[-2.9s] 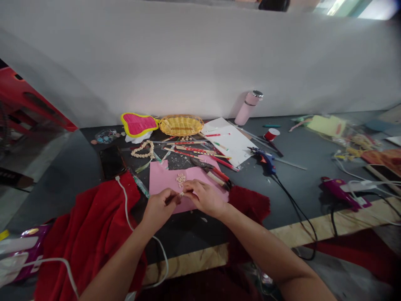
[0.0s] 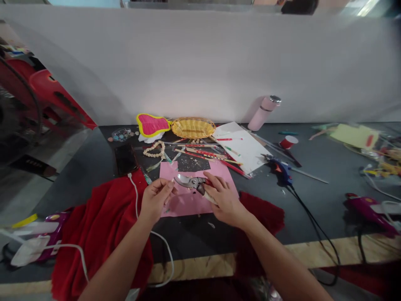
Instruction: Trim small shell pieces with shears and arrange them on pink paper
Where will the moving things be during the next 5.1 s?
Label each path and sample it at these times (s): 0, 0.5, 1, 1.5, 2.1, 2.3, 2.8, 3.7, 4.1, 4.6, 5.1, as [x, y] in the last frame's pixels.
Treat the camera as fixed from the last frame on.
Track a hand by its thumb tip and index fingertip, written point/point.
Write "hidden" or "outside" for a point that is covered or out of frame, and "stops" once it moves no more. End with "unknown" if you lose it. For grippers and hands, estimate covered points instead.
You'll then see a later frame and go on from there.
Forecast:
red-handled pruning shears: [197, 184] [195, 189] [196, 191] [195, 190] [196, 192] [196, 188] [201, 186] [202, 187] [200, 188] [201, 186] [199, 189]
thin wooden stick: [169, 186] [169, 190] [172, 193] [172, 194] [172, 194] [171, 191] [178, 193] [178, 192] [178, 192] stops
left hand: [172, 183]/[173, 189] [177, 188]/[177, 193] [179, 191]/[180, 197] [180, 191]/[179, 197] [180, 189]/[177, 197] [180, 188]/[179, 193] [182, 193]/[178, 200] [181, 191]/[180, 194] [180, 191]/[177, 197] [180, 191]/[178, 195] [181, 194]/[175, 200]
right hand: [215, 202]/[201, 188] [214, 206]/[198, 191] [205, 201]/[199, 180] [208, 200]/[198, 180] [206, 202]/[197, 183] [206, 195]/[199, 179] [213, 197]/[203, 174] [215, 199]/[203, 176] [211, 197]/[202, 178] [210, 196]/[202, 176] [211, 200]/[200, 180]

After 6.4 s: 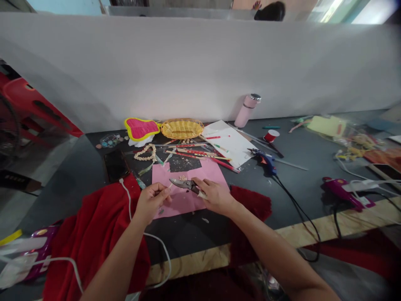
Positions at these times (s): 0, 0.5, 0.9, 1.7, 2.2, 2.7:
red-handled pruning shears: [192, 186] [194, 187] [192, 187] [213, 170] [217, 160] [217, 160]
thin wooden stick: [167, 191] [169, 193] [167, 190] [167, 186] [159, 181] [154, 178]
left hand: [171, 189]/[167, 196] [171, 190]/[168, 198] [170, 188]/[167, 196] [169, 185]/[167, 192] [161, 180]/[162, 186] [155, 176]/[158, 184]
right hand: [199, 193]/[193, 180] [203, 195]/[193, 177] [202, 198]/[192, 183] [208, 178]/[212, 165] [182, 164]/[178, 160] [155, 147]/[156, 148]

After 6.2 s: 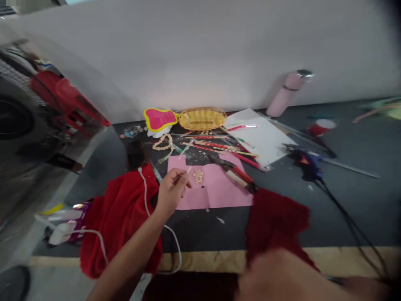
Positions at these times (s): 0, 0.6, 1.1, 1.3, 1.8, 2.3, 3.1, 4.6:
right hand: outside [230, 171]/[231, 168] [225, 170]/[224, 164] [209, 183]/[198, 176] [210, 177]/[202, 170] [206, 180]/[198, 174] [207, 175]/[202, 175] [208, 181]/[201, 179]

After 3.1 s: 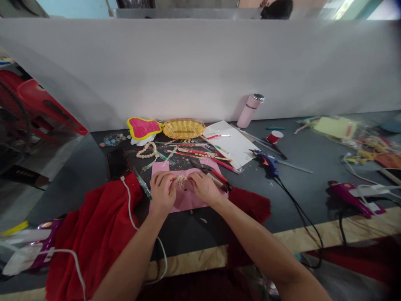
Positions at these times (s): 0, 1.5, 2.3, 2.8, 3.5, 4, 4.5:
beige heart-shaped ornament: [147, 150] hidden [154, 143] [172, 119] [181, 113] [177, 118] [174, 118]

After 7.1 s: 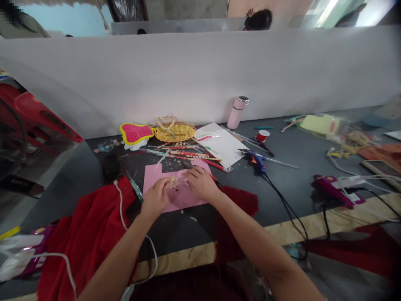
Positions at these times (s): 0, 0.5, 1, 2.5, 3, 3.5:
left hand: [167, 185]/[171, 180] [170, 187]/[175, 182] [165, 184]/[168, 181] [174, 189]/[178, 195] [174, 189]/[178, 188] [174, 189]/[178, 192]
right hand: [188, 181]/[183, 175] [185, 186]/[181, 183] [180, 184]/[176, 184] [178, 189]/[174, 189] stops

